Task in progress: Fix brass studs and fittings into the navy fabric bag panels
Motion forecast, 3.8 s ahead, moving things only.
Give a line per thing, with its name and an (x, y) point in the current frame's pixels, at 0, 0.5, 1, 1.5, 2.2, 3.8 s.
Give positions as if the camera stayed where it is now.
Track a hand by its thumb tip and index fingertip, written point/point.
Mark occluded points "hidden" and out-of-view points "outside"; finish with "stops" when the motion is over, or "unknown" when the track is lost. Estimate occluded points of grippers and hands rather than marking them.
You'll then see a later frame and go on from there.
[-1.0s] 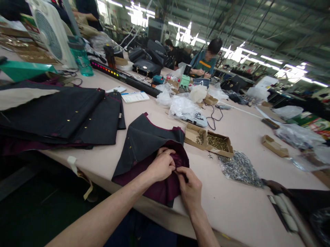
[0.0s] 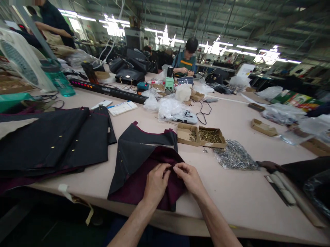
left hand: (169, 171)/(172, 167) (168, 171)/(170, 168) (169, 171)/(171, 169) (172, 173)/(170, 164) (173, 174)/(172, 168) (163, 161)/(162, 162)
right hand: (174, 168)/(173, 170) (170, 169)/(172, 174) (171, 166)/(169, 169) (169, 160)/(169, 163) (170, 159)/(171, 161) (166, 163)/(168, 168)

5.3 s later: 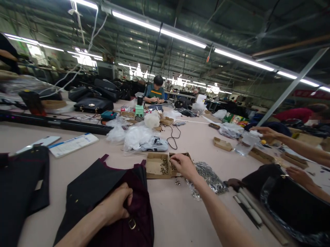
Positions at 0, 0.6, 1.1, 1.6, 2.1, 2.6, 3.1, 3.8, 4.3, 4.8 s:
navy bag panel with burgundy lining: (111, 204) (109, 205) (110, 210) (111, 212) (112, 223) (109, 225) (110, 223) (109, 224) (105, 224) (105, 223)
left hand: (122, 216)/(128, 205) (123, 217)/(129, 205) (123, 219)/(128, 205) (124, 220)/(128, 206) (125, 222)/(127, 209) (123, 221)/(128, 209) (122, 224)/(127, 211) (115, 223)/(127, 211) stops

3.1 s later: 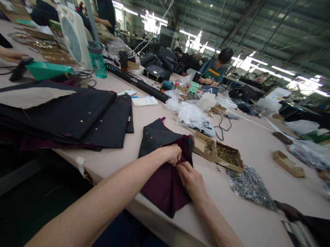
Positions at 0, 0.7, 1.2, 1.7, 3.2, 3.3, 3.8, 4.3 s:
left hand: (174, 168)/(178, 162) (170, 164)/(178, 162) (171, 165)/(178, 161) (171, 165)/(178, 160) (178, 174)/(181, 174) (178, 174)/(181, 173) (177, 173)/(181, 174) (171, 171)/(178, 164)
right hand: (179, 169)/(176, 167) (176, 168)/(176, 170) (176, 169)/(182, 158) (175, 170)/(181, 157) (185, 185)/(181, 182) (184, 186)/(180, 182) (179, 184)/(183, 179) (180, 189)/(184, 177)

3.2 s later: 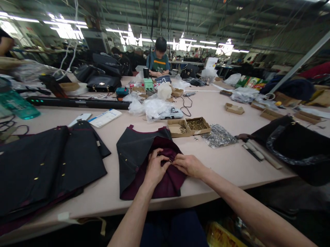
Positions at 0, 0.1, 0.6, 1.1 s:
left hand: (168, 162)/(169, 160) (168, 162)/(170, 160) (166, 161)/(170, 160) (160, 164)/(163, 155)

